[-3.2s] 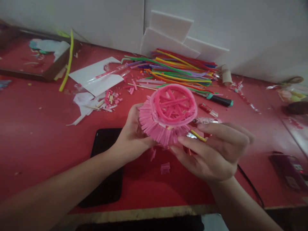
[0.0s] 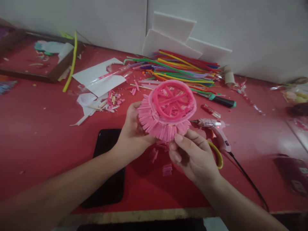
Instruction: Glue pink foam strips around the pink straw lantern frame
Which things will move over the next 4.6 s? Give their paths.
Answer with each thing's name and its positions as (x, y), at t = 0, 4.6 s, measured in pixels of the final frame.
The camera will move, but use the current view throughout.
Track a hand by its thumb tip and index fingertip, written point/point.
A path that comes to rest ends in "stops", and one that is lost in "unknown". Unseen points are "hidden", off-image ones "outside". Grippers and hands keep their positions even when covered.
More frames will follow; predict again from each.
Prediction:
pink lantern frame with fringe: (168, 110) (159, 102)
pink hot glue gun: (217, 128) (215, 152)
left hand: (168, 137)/(148, 106) (164, 129)/(141, 104)
right hand: (175, 135)/(179, 145) (198, 146)/(197, 143)

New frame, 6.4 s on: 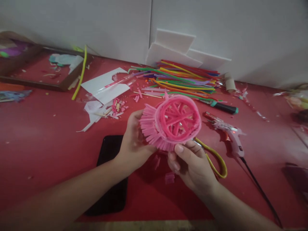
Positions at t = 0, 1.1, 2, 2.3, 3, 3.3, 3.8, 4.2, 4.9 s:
pink lantern frame with fringe: (172, 122) (161, 109) (169, 116) (172, 118) (176, 123) stops
small pink foam strip piece: (169, 178) (168, 178) (187, 143) (191, 142) (186, 142) (184, 142) (187, 139) (184, 138) (183, 139)
left hand: (170, 147)/(152, 116) (168, 132)/(147, 111) (172, 142)/(155, 117) (173, 143)/(157, 117) (173, 146)/(158, 118) (173, 147)/(158, 118) (173, 145)/(158, 117) (174, 148)/(158, 118) (173, 148)/(159, 118)
right hand: (174, 146)/(175, 152) (171, 176)/(169, 180) (190, 153)/(193, 144) (194, 149)/(195, 145) (186, 144)/(190, 147) (186, 144)/(188, 145) (186, 145)/(186, 143) (184, 146)/(181, 142) (186, 144)/(181, 143)

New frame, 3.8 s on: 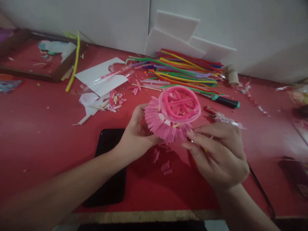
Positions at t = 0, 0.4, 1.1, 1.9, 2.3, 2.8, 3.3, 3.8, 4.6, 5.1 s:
pink lantern frame with fringe: (174, 113) (174, 113) (175, 115) (176, 115) (177, 116) (179, 117) (179, 117) (176, 112) (177, 116) (178, 116)
left hand: (172, 139)/(157, 110) (173, 141)/(157, 111) (173, 142)/(158, 111) (174, 142)/(158, 111) (174, 145)/(157, 111) (174, 145)/(159, 112) (174, 146)/(160, 113) (174, 139)/(160, 109) (172, 143)/(158, 109) (174, 144)/(157, 111)
right hand: (186, 139)/(186, 136) (184, 139)/(181, 135) (186, 138)/(181, 136) (189, 144)/(187, 144) (188, 143)/(186, 141) (186, 143)/(184, 140) (184, 147)/(182, 141) (198, 141)/(206, 129) (181, 139)/(183, 150) (181, 140)/(183, 150)

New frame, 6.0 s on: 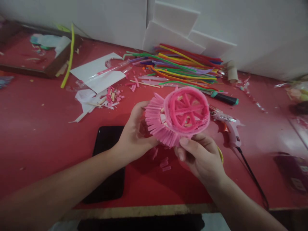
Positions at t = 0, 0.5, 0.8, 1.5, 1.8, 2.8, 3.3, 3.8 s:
left hand: (172, 143)/(156, 108) (173, 144)/(159, 110) (172, 141)/(158, 108) (172, 140)/(159, 108) (171, 141)/(158, 108) (174, 141)/(158, 110) (172, 137)/(157, 106) (172, 144)/(169, 119)
right hand: (180, 138)/(180, 147) (183, 136)/(180, 143) (196, 131)/(185, 146) (173, 146)/(195, 125) (178, 140)/(188, 134) (174, 147)/(178, 134) (199, 121)/(195, 125) (202, 136)/(192, 131)

